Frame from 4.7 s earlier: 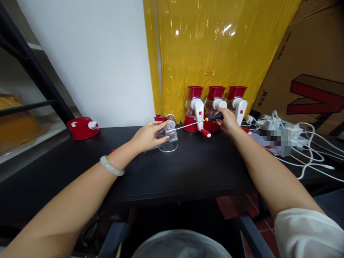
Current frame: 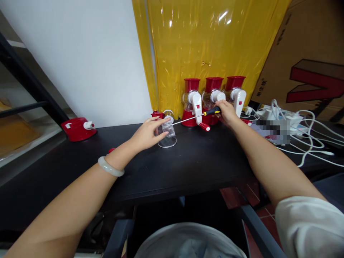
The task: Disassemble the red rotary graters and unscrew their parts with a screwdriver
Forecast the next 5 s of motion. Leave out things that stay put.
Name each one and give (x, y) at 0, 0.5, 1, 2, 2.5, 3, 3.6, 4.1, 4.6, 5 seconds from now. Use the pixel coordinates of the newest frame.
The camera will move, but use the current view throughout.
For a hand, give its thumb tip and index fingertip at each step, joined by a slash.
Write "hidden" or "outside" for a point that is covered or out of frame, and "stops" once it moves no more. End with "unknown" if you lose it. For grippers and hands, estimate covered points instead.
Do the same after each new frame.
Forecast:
left hand: (167, 133)/(170, 120) (167, 133)/(170, 120) (168, 133)/(170, 120) (168, 133)/(170, 120) (167, 133)/(170, 120) (167, 133)/(170, 120) (167, 132)/(166, 117) stops

